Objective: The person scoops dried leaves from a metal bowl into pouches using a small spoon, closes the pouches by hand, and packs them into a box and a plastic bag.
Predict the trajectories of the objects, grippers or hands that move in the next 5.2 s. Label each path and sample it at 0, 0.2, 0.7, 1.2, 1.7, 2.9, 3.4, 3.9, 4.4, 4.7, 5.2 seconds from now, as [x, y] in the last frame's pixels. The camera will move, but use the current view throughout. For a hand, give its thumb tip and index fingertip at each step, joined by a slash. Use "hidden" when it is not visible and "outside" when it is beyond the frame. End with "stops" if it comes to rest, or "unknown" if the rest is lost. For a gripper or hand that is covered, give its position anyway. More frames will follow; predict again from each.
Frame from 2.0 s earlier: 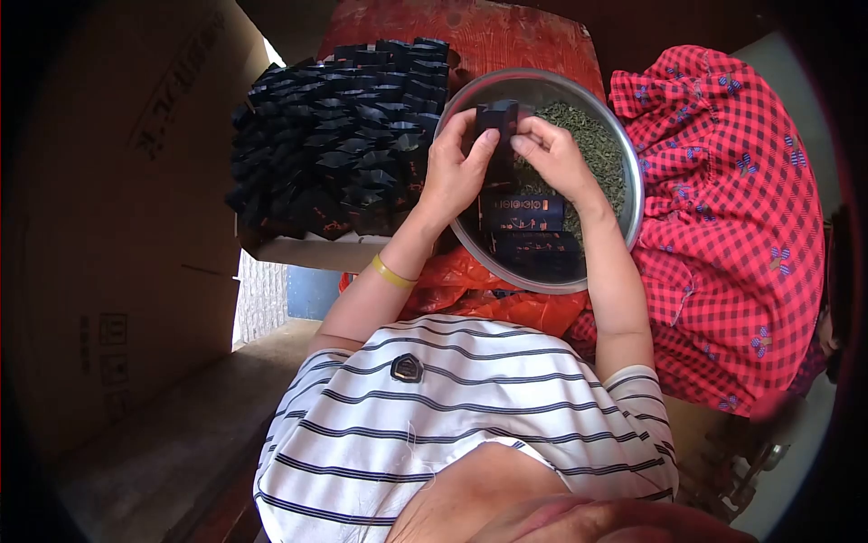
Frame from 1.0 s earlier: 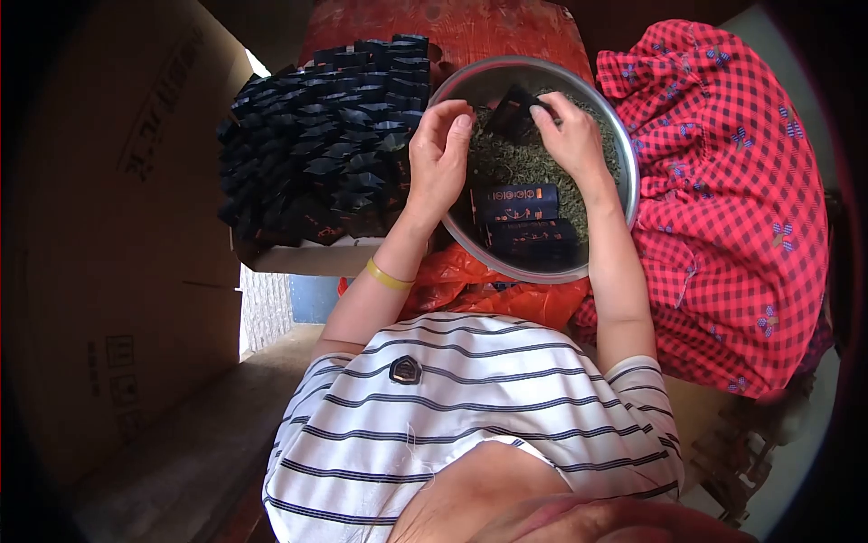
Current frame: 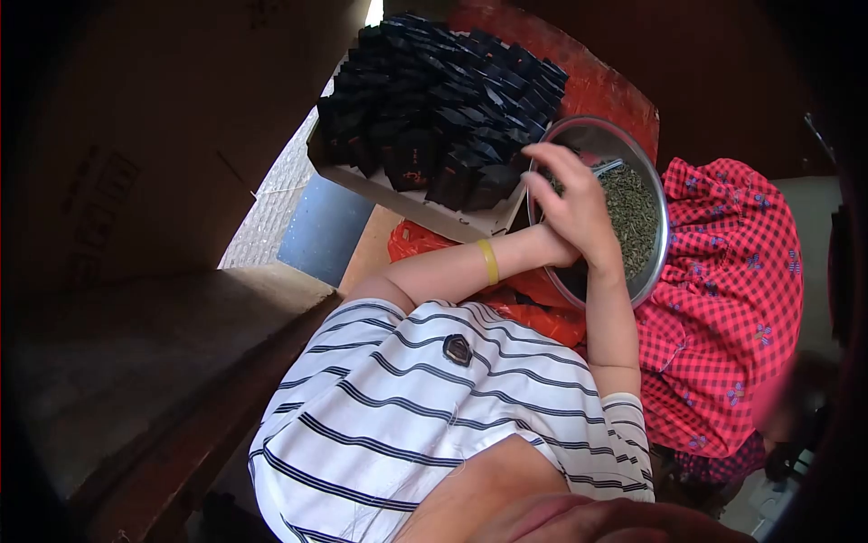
black pouch with orange print: [585, 246] [588, 249] [601, 219] [599, 188] [597, 189] [599, 185] [604, 192] [599, 193] stops
left hand: [595, 248]/[600, 232] [577, 245]/[578, 228] [589, 210]/[588, 201] [583, 183]/[586, 179] [580, 184]/[583, 181] [584, 179]/[585, 180] [585, 181]/[587, 186] [596, 212]/[606, 172] [595, 215]/[594, 182] [603, 221]/[594, 182] [603, 213]/[598, 183]
right hand: [534, 174]/[532, 154] [737, 313]/[772, 278] unknown

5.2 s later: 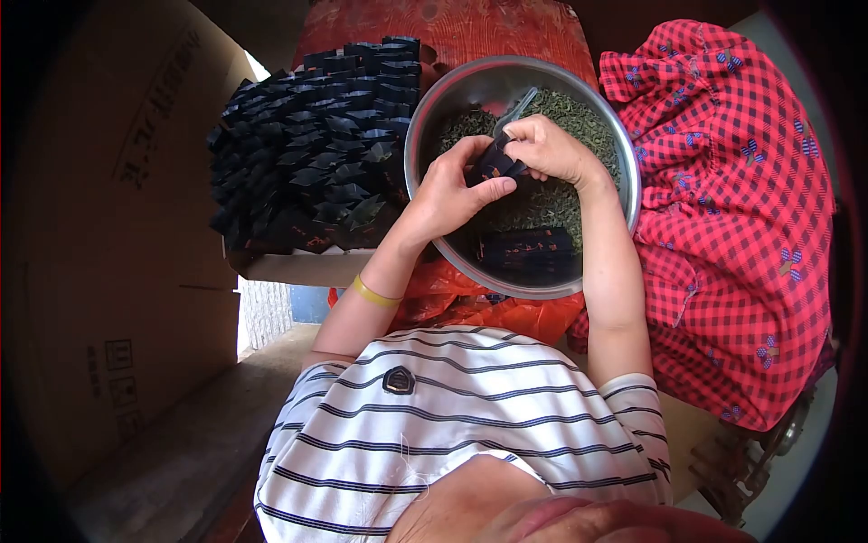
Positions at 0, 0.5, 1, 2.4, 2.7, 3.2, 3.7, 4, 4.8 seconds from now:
small clear plastic spoon: [514, 113] [514, 113] [514, 113] [503, 118] [498, 120] [493, 120] [548, 99] [525, 113] [508, 114]
left hand: [513, 184]/[498, 147] [509, 189]/[496, 150] [500, 185]/[486, 138] [488, 186]/[477, 146] [488, 187]/[478, 149] [491, 187]/[480, 150] [492, 181]/[475, 143] unknown
right hand: [505, 150]/[512, 162] [503, 156]/[509, 166] [503, 157]/[503, 165] [508, 115]/[519, 112] [497, 116]/[511, 110] [491, 108]/[493, 109] [544, 71]/[538, 91] [530, 85]/[528, 106] [524, 95]/[520, 96]

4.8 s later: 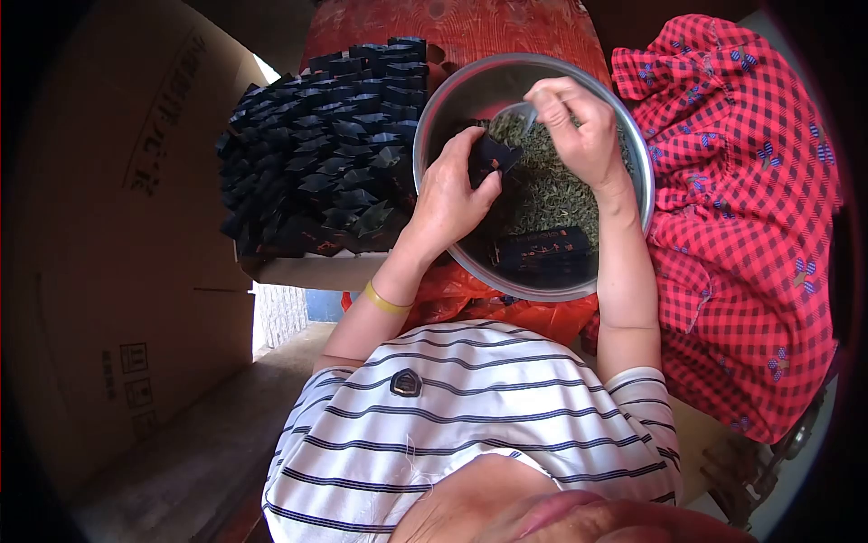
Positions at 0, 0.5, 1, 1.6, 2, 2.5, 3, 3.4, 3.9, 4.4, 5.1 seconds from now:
black pouch with orange print: [492, 157] [490, 157] [492, 153] [492, 152] [490, 153] [482, 158] [484, 158] [487, 157] [491, 153] [482, 149] [470, 143]
small clear plastic spoon: [517, 119] [507, 126] [514, 123] [543, 102] [512, 129] hidden hidden hidden hidden hidden [511, 131]
left hand: [495, 176]/[478, 131] [493, 174]/[476, 130] [495, 174]/[478, 129] [495, 174]/[476, 129] [496, 173]/[477, 128] [493, 174]/[475, 130] [495, 174]/[480, 131] [497, 176]/[479, 130] [497, 174]/[481, 129] [488, 167]/[467, 121] [484, 161]/[454, 113]
right hand: [534, 97]/[530, 98] [527, 108]/[533, 109] [524, 109]/[525, 105] [569, 71]/[553, 88] [520, 111]/[528, 117] [558, 80]/[551, 85] [504, 113]/[506, 124] [551, 88]/[543, 99] [506, 119]/[515, 124] [547, 83]/[543, 91] [517, 111]/[520, 106]

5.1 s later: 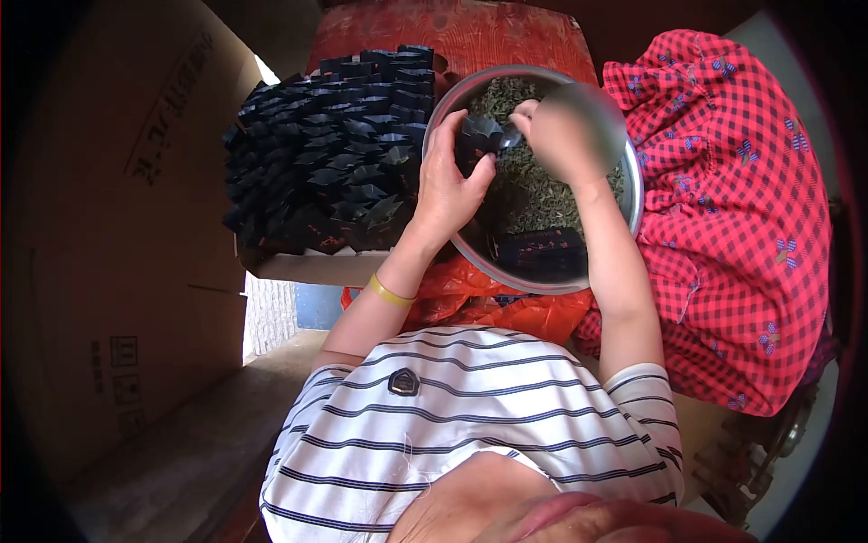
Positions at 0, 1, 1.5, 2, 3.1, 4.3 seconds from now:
black pouch with orange print: [476, 144] [485, 155] [481, 152] [483, 149] [496, 167] [500, 174]
small clear plastic spoon: [510, 136] [511, 131] [526, 149] stops
left hand: [488, 160]/[462, 115] [495, 170]/[468, 112] [465, 158]/[461, 109] [471, 143]/[478, 118] [496, 176]/[489, 120] [489, 150]/[492, 145]
right hand: [517, 118]/[519, 113] [530, 109]/[535, 113] [483, 167]/[472, 106] [484, 161]/[478, 125] [521, 169]/[516, 152] [512, 151]/[506, 126]

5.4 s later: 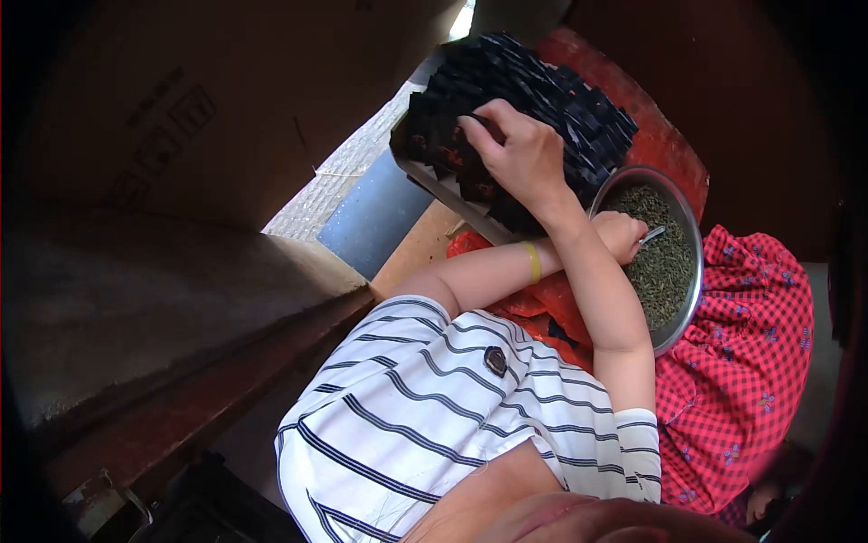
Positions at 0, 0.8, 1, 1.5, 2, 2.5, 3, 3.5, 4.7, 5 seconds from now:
black pouch with orange print: [614, 310] [614, 310] [614, 313] [629, 290] [654, 211] [647, 222] [641, 223] [639, 228] [659, 238] [656, 233]
left hand: [636, 244]/[634, 240] [637, 242]/[641, 233] [634, 248]/[634, 240] [644, 280]/[632, 282] [657, 217]/[656, 221] [648, 232]/[650, 211] [648, 239]/[649, 205] [649, 245]/[651, 209] [664, 233]/[658, 233] [660, 231]/[654, 223]
right hand: [468, 120]/[482, 116] [655, 295]/[656, 286] [635, 325]/[639, 311] [650, 286]/[648, 277] [676, 216]/[679, 202] [672, 224]/[673, 212] [671, 230]/[669, 218] [662, 238]/[663, 230] [655, 254]/[649, 238] [655, 250]/[649, 237]

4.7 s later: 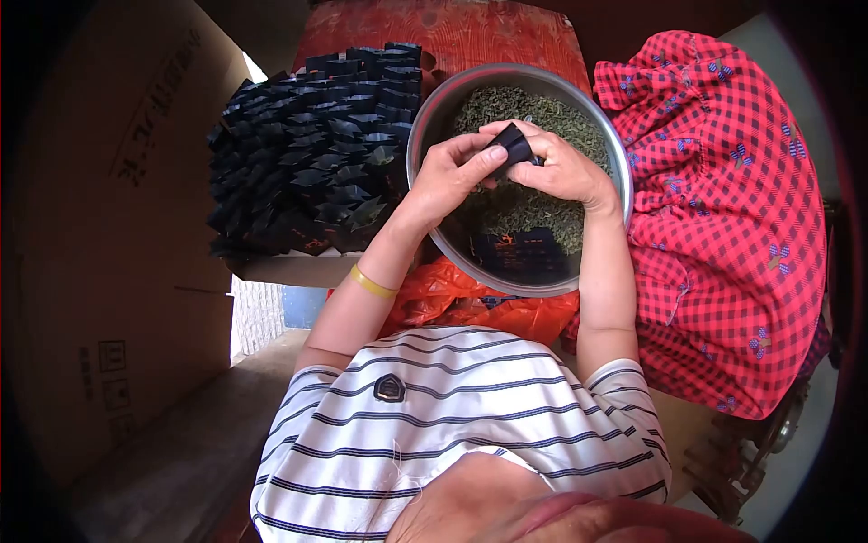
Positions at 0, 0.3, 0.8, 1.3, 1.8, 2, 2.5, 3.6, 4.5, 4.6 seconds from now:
black pouch with orange print: [509, 149] [503, 145] [489, 149] [483, 147] stops
small clear plastic spoon: hidden hidden [517, 151] [519, 130] [529, 115] [514, 127] [537, 104] [530, 114] [515, 125] [501, 131]
left hand: [500, 147]/[504, 143] [496, 146]/[493, 136] [496, 159]/[478, 121] [485, 164]/[473, 122] stops
right hand: [512, 174]/[494, 161] [508, 170]/[495, 158] [517, 136]/[530, 135] [533, 99]/[532, 104] [568, 87]/[552, 97] [537, 108]/[537, 112] [550, 96]/[552, 99] [551, 102]/[553, 105] [547, 98]/[539, 105] [520, 113]/[523, 115]

